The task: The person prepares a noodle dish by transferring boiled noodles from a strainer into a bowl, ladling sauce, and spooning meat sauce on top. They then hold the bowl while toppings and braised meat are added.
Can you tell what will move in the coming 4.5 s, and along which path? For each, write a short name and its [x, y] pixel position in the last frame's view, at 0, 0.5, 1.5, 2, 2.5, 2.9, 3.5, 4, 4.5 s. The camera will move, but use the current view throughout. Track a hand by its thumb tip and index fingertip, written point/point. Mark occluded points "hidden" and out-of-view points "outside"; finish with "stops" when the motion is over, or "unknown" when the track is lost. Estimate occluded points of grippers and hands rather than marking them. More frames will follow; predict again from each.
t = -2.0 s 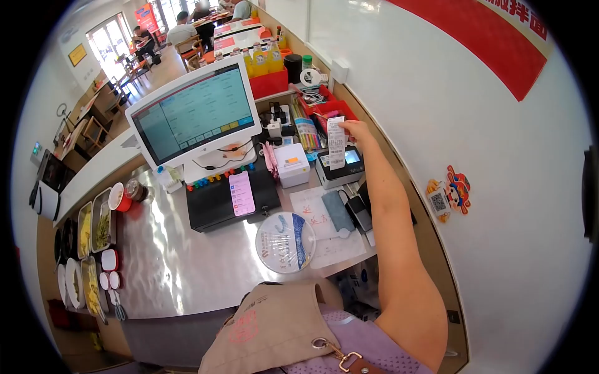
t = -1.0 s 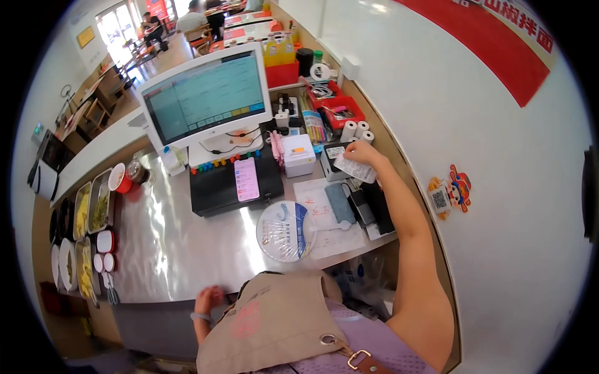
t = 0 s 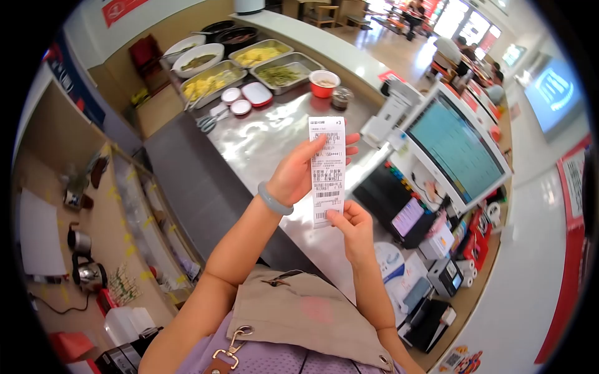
long white printed receipt: [328, 171] [154, 132] [103, 91] [91, 96] [90, 111] [91, 115] [83, 118] [82, 84] [84, 80]
blue printed curtain panel: hidden [77, 102] [77, 102] [77, 102] [81, 92] [91, 79] [116, 47] stops
blue printed curtain panel: hidden hidden [81, 85] [81, 85] [81, 77] [83, 74] [81, 66] stops
left hand: [323, 131]/[345, 124] [142, 109]/[157, 100] [96, 86]/[101, 82] [84, 95]/[87, 92] [81, 112]/[81, 113] [84, 115]/[83, 118] [79, 115]/[78, 120] [78, 76]/[78, 80] [81, 70]/[81, 75]
right hand: [330, 210]/[330, 205] [164, 155]/[166, 156] [108, 95]/[109, 96] [98, 95]/[98, 98] [86, 96]/[83, 100] [89, 84]/[87, 81] [64, 143]/[63, 146] [70, 174]/[71, 175] [71, 188]/[72, 190]

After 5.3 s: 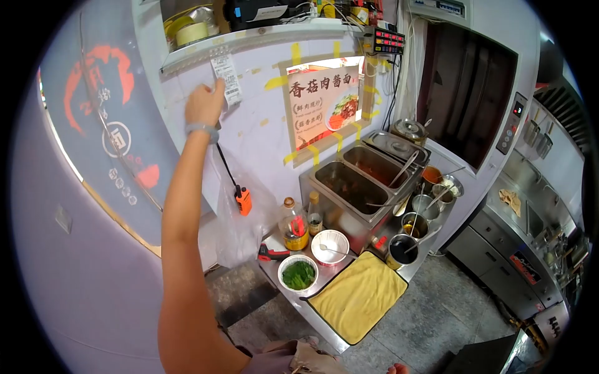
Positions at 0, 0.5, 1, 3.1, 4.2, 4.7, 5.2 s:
short white order ticket: [269, 13] [289, 8] [258, 137] hidden hidden hidden hidden
left hand: [225, 86]/[218, 90] [270, 13]/[277, 7] [224, 137]/[233, 129] [455, 263]/[449, 262] [546, 219]/[546, 222] [530, 200]/[530, 202] [511, 202]/[509, 198]
right hand: [392, 369]/[396, 365] [380, 371]/[384, 368] [388, 363]/[390, 359] outside unknown

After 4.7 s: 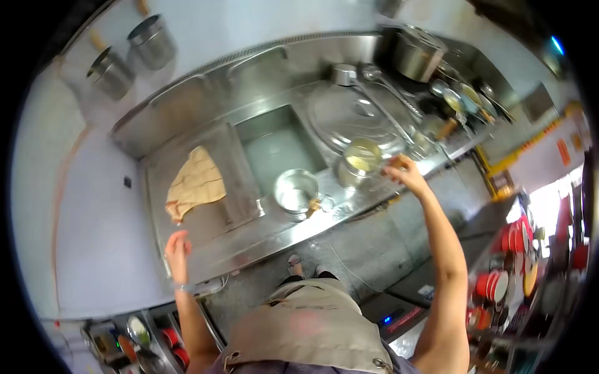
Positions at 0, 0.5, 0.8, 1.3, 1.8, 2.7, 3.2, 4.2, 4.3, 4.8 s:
yellow checked cloth: [196, 184] [187, 191] [191, 192] [192, 192] [202, 226] [206, 232] stops
square steel boiler lid: [201, 190] [201, 190] [192, 197] [192, 197] [199, 231] [203, 234] stops
wood-handled strainer with noodles: [358, 162] [345, 158] [336, 148] [294, 117] [201, 123] [194, 159] [209, 151] [195, 144] [195, 147] [205, 160]
left hand: [175, 244]/[180, 241] [184, 207]/[177, 202] [185, 191]/[185, 183] [184, 191]/[187, 185] [197, 227]/[198, 220] [204, 236]/[202, 227] [203, 233]/[203, 227] [203, 234]/[204, 228] [201, 232]/[202, 227] [206, 236]/[202, 226]
right hand: [377, 161]/[383, 157] [372, 166]/[368, 161] [357, 139]/[357, 135] [309, 84]/[313, 89] [199, 102]/[202, 103] [191, 151]/[193, 153] [207, 173]/[208, 170] [197, 164]/[196, 166] [196, 156]/[197, 156] [198, 150]/[199, 151]

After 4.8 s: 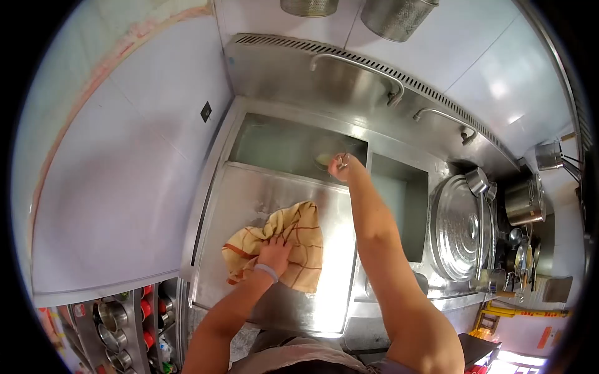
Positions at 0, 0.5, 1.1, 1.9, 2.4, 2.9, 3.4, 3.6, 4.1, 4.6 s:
yellow checked cloth: [280, 247] [281, 245] [280, 245] [282, 245] [282, 244] [283, 244] [282, 245] [281, 245] [282, 245] [291, 214]
square steel boiler lid: [277, 248] [278, 250] [277, 249] [277, 251] [278, 249] [279, 251] [279, 251] [277, 251] [279, 253] [287, 225]
wood-handled strainer with noodles: [326, 161] [347, 150] [351, 152] [352, 140] [360, 142] [355, 145] [353, 145] [354, 145] [360, 146] [412, 145]
left hand: [284, 256]/[287, 241] [284, 254]/[288, 246] [283, 254]/[286, 243] [286, 260]/[287, 251] [285, 254]/[286, 244] [284, 256]/[287, 244] [284, 257]/[288, 245] [284, 256]/[287, 244] [284, 254]/[289, 243] [290, 217]/[295, 208]
right hand: [335, 152]/[338, 155] [346, 188]/[348, 187] [343, 188]/[350, 191] [355, 173]/[361, 176] [359, 181]/[362, 184] [362, 179]/[362, 177] [358, 184]/[355, 172] [357, 178]/[354, 171] [362, 187]/[364, 183] [420, 185]/[423, 187]

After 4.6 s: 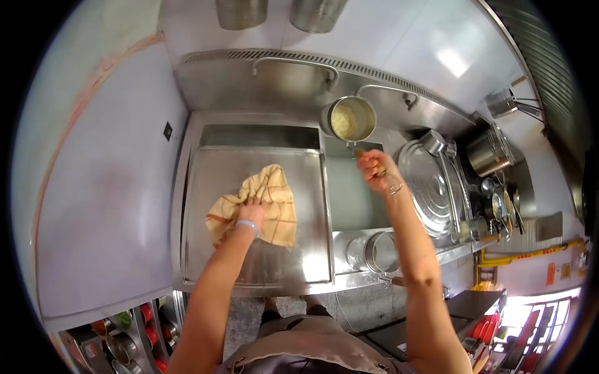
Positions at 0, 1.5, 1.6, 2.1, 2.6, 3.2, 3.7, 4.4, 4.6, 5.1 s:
yellow checked cloth: [259, 208] [260, 182] stops
square steel boiler lid: [257, 217] [271, 198] stops
wood-handled strainer with noodles: [349, 119] [475, 181] [483, 181] [499, 188] [400, 239] [393, 248] [397, 250] [396, 219] [404, 232] [409, 253]
empty wood-handled strainer: [376, 252] [418, 251] [430, 247] [440, 241] [432, 242] stops
left hand: [259, 211]/[262, 202] [436, 278]/[435, 271] [444, 276]/[443, 269] [453, 269]/[457, 253] [339, 304]/[337, 302] [310, 315]/[308, 316] [343, 334]/[342, 335] [287, 314]/[287, 313] [287, 310]/[289, 309] [325, 303]/[322, 305]
right hand: [365, 151]/[369, 153] [484, 210]/[482, 212] [491, 207]/[490, 210] [507, 217]/[506, 224] [405, 279]/[397, 271] [400, 279]/[388, 273] [408, 271]/[402, 277] [399, 248]/[392, 250] [407, 266]/[399, 267] [419, 271]/[410, 276]

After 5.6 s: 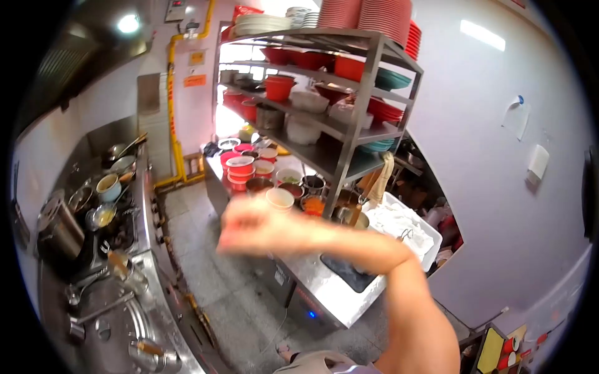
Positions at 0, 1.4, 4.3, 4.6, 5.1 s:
red bowl with white interior: hidden outside [462, 234] [288, 249] [226, 372]
left hand: [240, 349]/[244, 353] [287, 178]/[285, 182] [261, 278]/[261, 281] [262, 282]/[247, 264] outside
right hand: [226, 242]/[240, 233] outside [472, 212]/[482, 204] [313, 225]/[316, 226] [223, 341]/[227, 339]

